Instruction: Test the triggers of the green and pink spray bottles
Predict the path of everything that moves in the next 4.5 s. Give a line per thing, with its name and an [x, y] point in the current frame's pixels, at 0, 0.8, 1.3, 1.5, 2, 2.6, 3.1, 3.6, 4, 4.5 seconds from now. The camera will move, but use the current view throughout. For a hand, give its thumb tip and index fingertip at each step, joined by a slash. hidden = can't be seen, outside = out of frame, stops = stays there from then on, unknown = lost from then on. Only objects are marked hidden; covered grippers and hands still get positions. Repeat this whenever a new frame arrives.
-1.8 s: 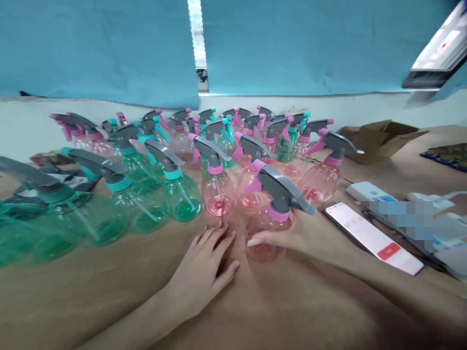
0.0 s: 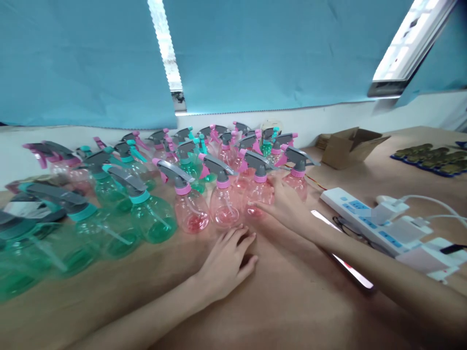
pink spray bottle with grey trigger: [296, 181] [296, 181] [294, 182] [305, 180] [281, 226] [239, 254] [195, 280] [186, 288] [223, 263] hidden
left hand: [254, 258]/[255, 237] [264, 254]/[268, 239] [266, 252]/[275, 242] [266, 251]/[275, 242] [271, 265]/[260, 223] [251, 287]/[237, 230] [213, 319]/[200, 246] [207, 342]/[205, 252] [191, 302]/[192, 256] [190, 294]/[193, 257]
right hand: [256, 201]/[263, 179] [301, 193]/[312, 197] [283, 187]/[287, 171] [291, 189]/[298, 171] [266, 247]/[282, 226] [231, 279]/[228, 235] [195, 319]/[186, 237] [155, 288]/[136, 256] [214, 245]/[214, 232] unknown

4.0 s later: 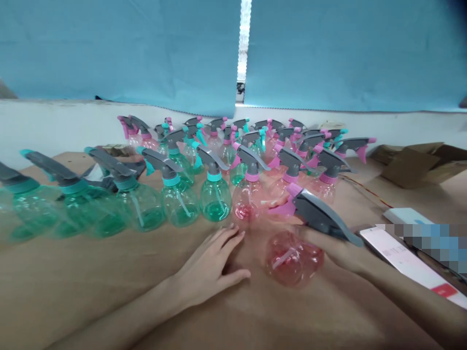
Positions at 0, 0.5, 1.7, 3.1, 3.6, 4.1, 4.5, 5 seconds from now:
pink spray bottle with grey trigger: [301, 247] hidden hidden [307, 241] stops
left hand: [248, 276]/[246, 235] [246, 268]/[247, 237] [245, 265]/[247, 237] stops

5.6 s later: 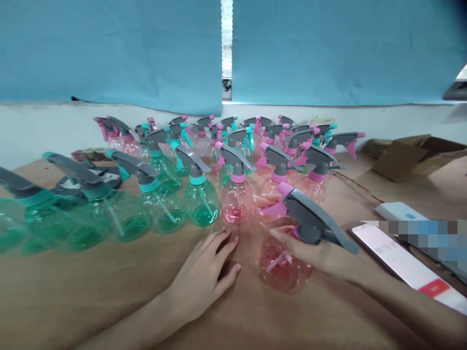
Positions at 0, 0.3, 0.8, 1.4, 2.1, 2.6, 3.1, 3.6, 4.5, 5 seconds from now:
left hand: [236, 265]/[238, 240] [243, 265]/[245, 240] [247, 266]/[249, 240] stops
right hand: [271, 229]/[273, 235] [272, 229]/[267, 234] [271, 230]/[277, 240] [273, 228]/[280, 240] [277, 230]/[285, 239] [283, 235]/[293, 244] [275, 231]/[287, 241] [276, 229]/[282, 242] [272, 230]/[273, 238] [274, 231]/[280, 237]

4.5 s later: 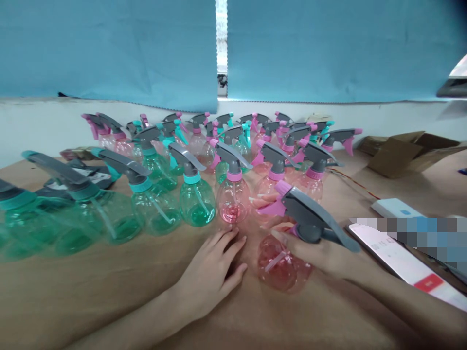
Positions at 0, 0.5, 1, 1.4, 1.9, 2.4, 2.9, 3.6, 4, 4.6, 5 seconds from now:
right hand: [270, 229]/[271, 238] [271, 231]/[277, 237] [272, 232]/[282, 242] [276, 234]/[287, 250] [277, 234]/[290, 247] [269, 232]/[280, 235] [275, 231]/[288, 239] [270, 228]/[268, 228] unknown

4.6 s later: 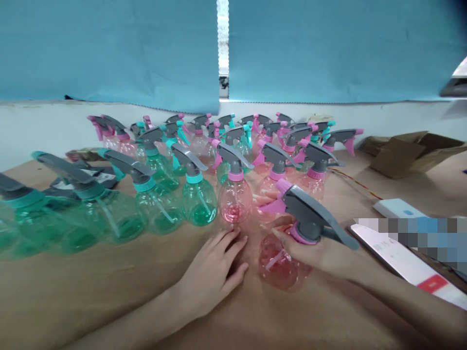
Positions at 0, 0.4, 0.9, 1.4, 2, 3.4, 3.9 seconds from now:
right hand: [272, 229]/[274, 231] [279, 233]/[276, 235] [279, 235]/[281, 244] [276, 232]/[281, 241] [277, 230]/[279, 241] [276, 232]/[280, 238] [274, 233]/[279, 236]

